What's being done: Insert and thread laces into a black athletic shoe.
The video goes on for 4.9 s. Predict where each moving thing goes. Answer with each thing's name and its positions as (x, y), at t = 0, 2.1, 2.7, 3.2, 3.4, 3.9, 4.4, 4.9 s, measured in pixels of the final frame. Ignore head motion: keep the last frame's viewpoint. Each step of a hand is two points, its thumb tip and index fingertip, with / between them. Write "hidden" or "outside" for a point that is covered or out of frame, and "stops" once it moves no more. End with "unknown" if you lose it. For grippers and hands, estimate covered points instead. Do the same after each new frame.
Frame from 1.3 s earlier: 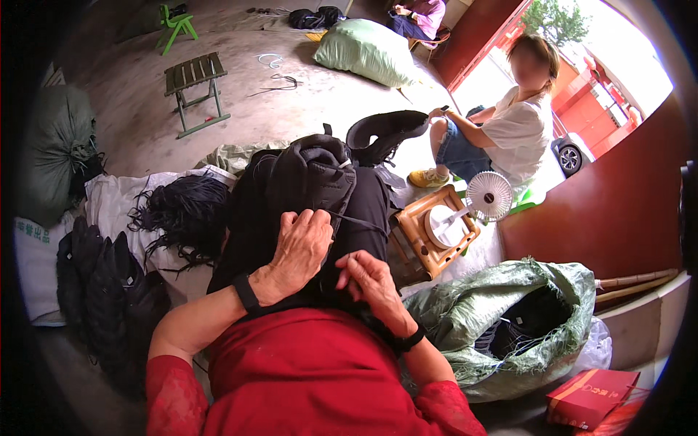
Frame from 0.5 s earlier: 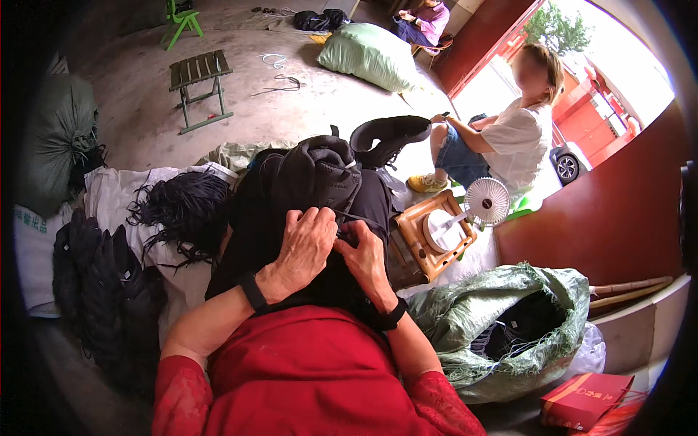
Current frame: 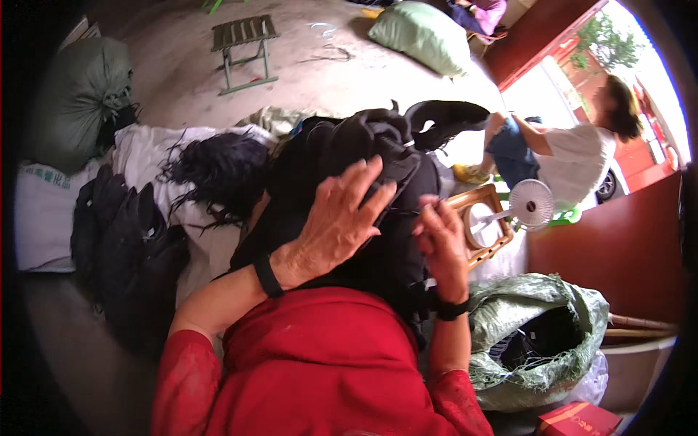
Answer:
black flat shoelace: (406, 210) (350, 176) (306, 180) (233, 202) (293, 201) (361, 200) (366, 203) (371, 202)
left hand: (367, 230)/(389, 190) (325, 137)/(331, 146) (115, 113)/(123, 110) (57, 180)/(61, 173) (153, 165)/(161, 158) (333, 185)/(331, 180) (346, 186)/(340, 186) (350, 192)/(347, 192)

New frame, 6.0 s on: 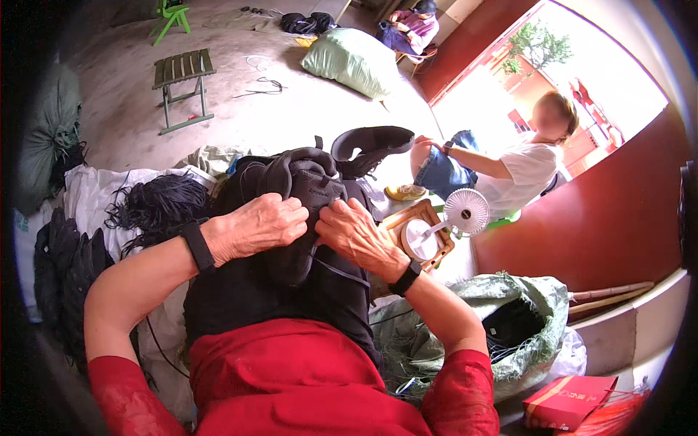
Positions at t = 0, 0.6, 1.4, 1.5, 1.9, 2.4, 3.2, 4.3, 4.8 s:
black flat shoelace: (327, 265) (336, 269) (318, 234) (317, 234) (319, 231) (437, 235) (323, 270) (348, 228) (323, 230)
left hand: (287, 232)/(287, 229) (296, 236)/(293, 234) (296, 238)/(297, 236) (297, 240)/(300, 238) (304, 245)/(306, 241) (310, 243)/(308, 239) (305, 246)/(304, 243) (285, 232)/(296, 221) (291, 227)/(286, 221)
right hand: (326, 240)/(327, 235) (319, 228)/(325, 227) (321, 217)/(321, 215) (321, 218)/(320, 216) (326, 208)/(324, 206) (573, 240)/(569, 236) (367, 237)/(363, 241) (422, 244)/(416, 243) (336, 240)/(327, 237)

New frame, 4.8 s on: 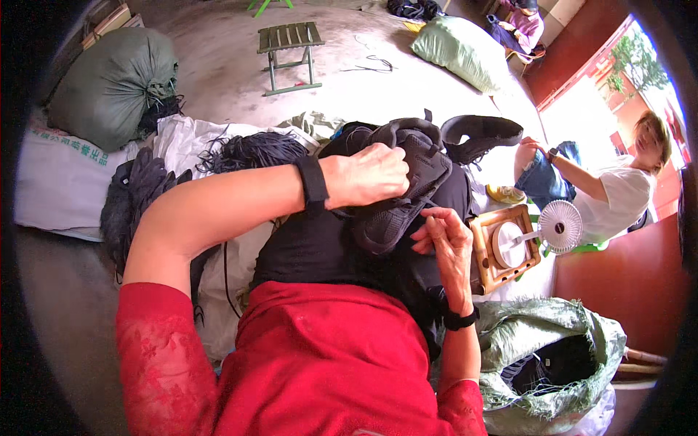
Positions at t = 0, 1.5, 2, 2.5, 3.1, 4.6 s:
black flat shoelace: (420, 205) (532, 202) (532, 208) (533, 217) (404, 166) (400, 196)
left hand: (388, 195)/(384, 187) (391, 193)/(400, 183) (421, 170)/(428, 163) (416, 185)/(420, 185) (320, 91)/(326, 99) (370, 173)/(375, 175)

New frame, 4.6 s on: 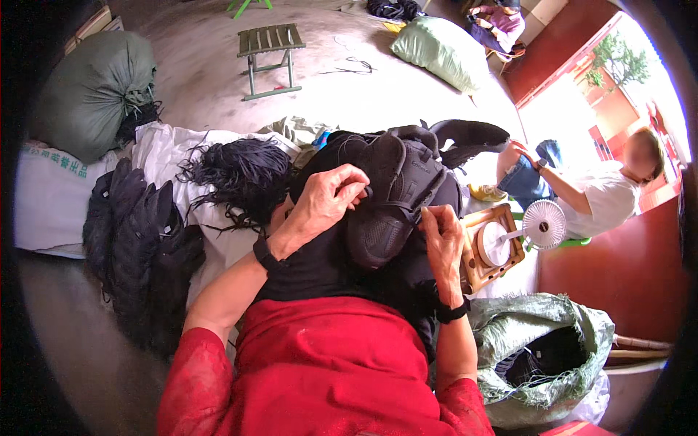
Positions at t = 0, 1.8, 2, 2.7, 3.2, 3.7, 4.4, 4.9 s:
black athletic shoe: (393, 196) (402, 190) (404, 189) (398, 193) (396, 197) (396, 200) (397, 200) (654, 206)
black flat shoelace: (393, 207) (406, 213) (413, 212) (421, 224) (407, 222) (494, 201) (442, 222) (415, 225)
left hand: (362, 185)/(367, 187) (384, 193)/(378, 194) (386, 201)/(383, 199) (385, 198)/(385, 193) (381, 214)/(385, 213) stops
right hand: (424, 211)/(426, 215) (431, 215)/(429, 219) (426, 216)/(430, 221) (428, 217)/(428, 204) (409, 215)/(413, 216) (614, 194)/(606, 191) (518, 205)/(513, 205) (445, 216)/(438, 218)

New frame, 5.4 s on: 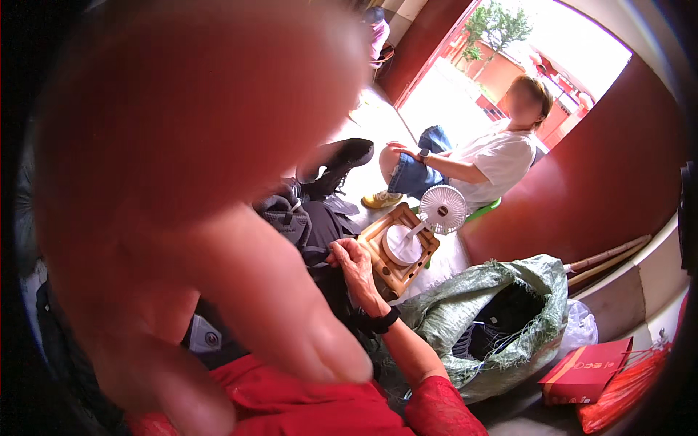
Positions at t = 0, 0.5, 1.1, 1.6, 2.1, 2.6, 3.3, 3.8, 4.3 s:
black athletic shoe: (284, 223) (284, 223) (255, 253) (262, 254) (263, 255) (263, 257) (279, 254) (261, 271) (262, 260)
black flat shoelace: (315, 259) (313, 257) (299, 265) (359, 218) (364, 279) (326, 253) (339, 251) (286, 250) (363, 222)
left hand: (227, 287)/(151, 70) (253, 255)/(261, 219) (281, 300)/(280, 244) (285, 295)/(284, 235) (268, 238)/(276, 145) (268, 264)/(280, 237) (267, 262)/(261, 255) (295, 230)/(295, 237) (277, 243)/(282, 233)
right hand: (334, 244)/(330, 248) (335, 248)/(332, 249) (323, 263)/(320, 266) (451, 156)/(446, 150) (384, 239)/(379, 241) (348, 259)/(344, 253) (430, 174)/(426, 173) (306, 248)/(300, 245) (528, 178)/(527, 170)

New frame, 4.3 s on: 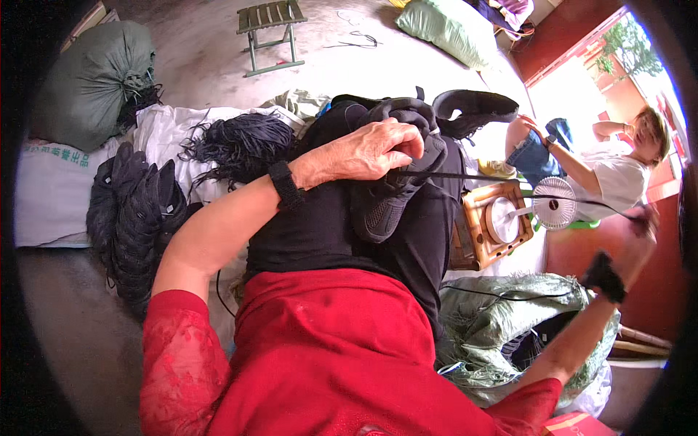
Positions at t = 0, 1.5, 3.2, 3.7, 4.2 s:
black flat shoelace: (491, 179) (479, 200) (528, 178) (524, 180) (426, 178)
left hand: (406, 163)/(414, 154) (383, 173)/(395, 168) (378, 135)/(379, 127) (402, 142)/(407, 129) (378, 176)/(386, 166)
right hand: (637, 214)/(639, 206) (606, 195)/(602, 183) unknown

